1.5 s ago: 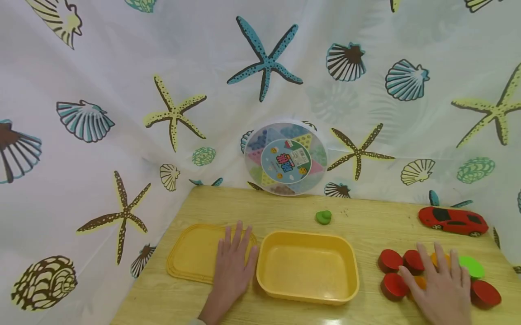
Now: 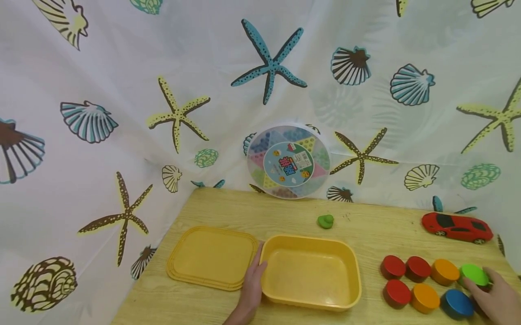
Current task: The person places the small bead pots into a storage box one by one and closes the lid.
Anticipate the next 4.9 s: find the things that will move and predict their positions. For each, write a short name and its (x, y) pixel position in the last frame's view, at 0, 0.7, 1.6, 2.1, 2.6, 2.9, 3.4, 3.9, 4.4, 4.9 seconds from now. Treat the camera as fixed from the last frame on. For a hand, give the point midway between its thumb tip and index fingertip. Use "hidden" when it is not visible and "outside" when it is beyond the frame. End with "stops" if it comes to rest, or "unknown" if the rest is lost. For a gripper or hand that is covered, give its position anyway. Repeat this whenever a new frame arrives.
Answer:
green bead pot: (474, 275) (473, 274) (460, 259) (409, 256) (370, 248) (336, 253) (304, 265) (290, 258) (280, 255) (280, 255)
right hand: (443, 266) (442, 266) (429, 250) (379, 246) (341, 240) (312, 245) (283, 256) (273, 251) (272, 250) (285, 247)

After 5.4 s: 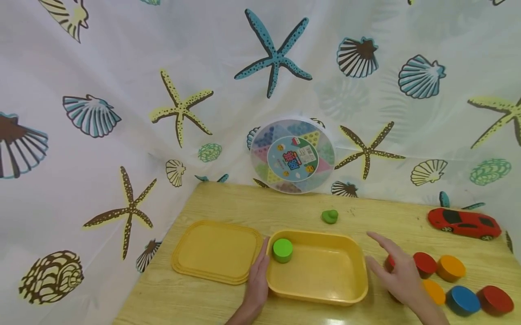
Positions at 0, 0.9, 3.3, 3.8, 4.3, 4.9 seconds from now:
red bead pot: (494, 301) (494, 301) hidden hidden (482, 281) (422, 256)
right hand: (342, 235) (443, 256) unknown

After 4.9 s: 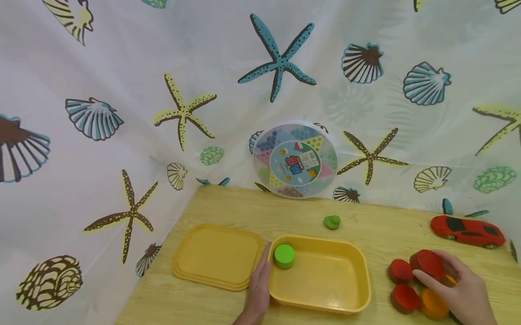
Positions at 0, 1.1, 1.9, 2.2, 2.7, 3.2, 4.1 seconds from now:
red bead pot: (427, 265) (320, 257) (306, 257) stops
right hand: (392, 250) (298, 247) (287, 249) (294, 245) (329, 244) (377, 253) (441, 279)

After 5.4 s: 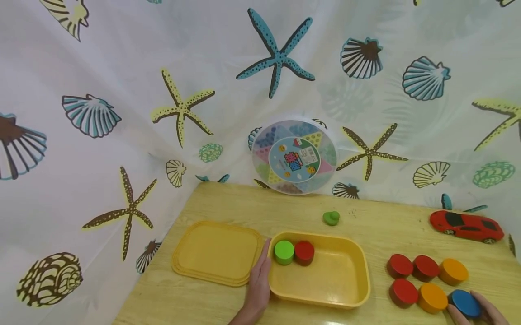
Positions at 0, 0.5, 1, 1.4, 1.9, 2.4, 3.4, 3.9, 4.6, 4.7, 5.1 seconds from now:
blue bead pot: (465, 304) (467, 303) (478, 300) (459, 279) (397, 257) (348, 249) (326, 255) stops
right hand: (431, 282) (434, 283) (444, 278) (425, 260) (367, 244) (324, 238) (305, 247) (306, 244) (358, 236) (366, 236) (405, 238)

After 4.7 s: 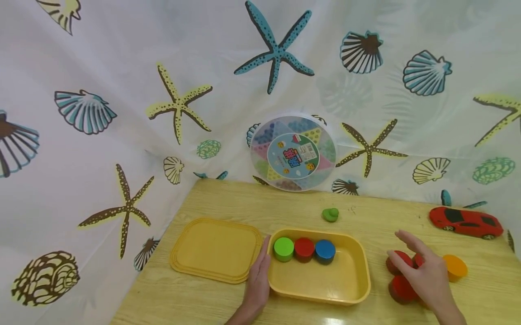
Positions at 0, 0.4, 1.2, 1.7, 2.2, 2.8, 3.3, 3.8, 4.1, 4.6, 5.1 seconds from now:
orange bead pot: (455, 267) (455, 267) (452, 268) (453, 268) (457, 268) (456, 260) (422, 248) (378, 247) (358, 248) (347, 255) (345, 257)
right hand: (365, 233) (405, 234) (426, 248) (419, 252) (422, 253) (422, 245) (390, 237) (349, 237) (331, 238) (320, 246) (320, 248)

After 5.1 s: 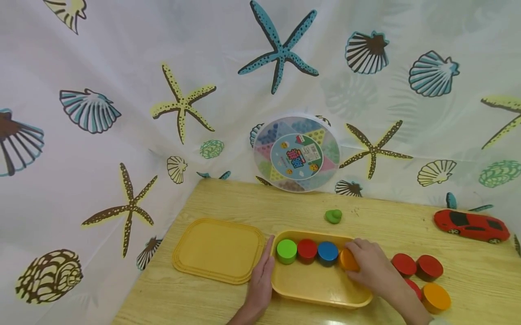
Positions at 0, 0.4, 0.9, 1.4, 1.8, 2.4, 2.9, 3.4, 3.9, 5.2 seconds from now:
orange bead pot: (436, 297) (436, 297) (436, 297) (436, 297) (436, 297) (436, 298) (440, 298) (444, 291) (422, 280) (308, 269)
right hand: (323, 250) (324, 248) (350, 241) (389, 252) (403, 270) (400, 277) (405, 280) (410, 272) (387, 263) (286, 260)

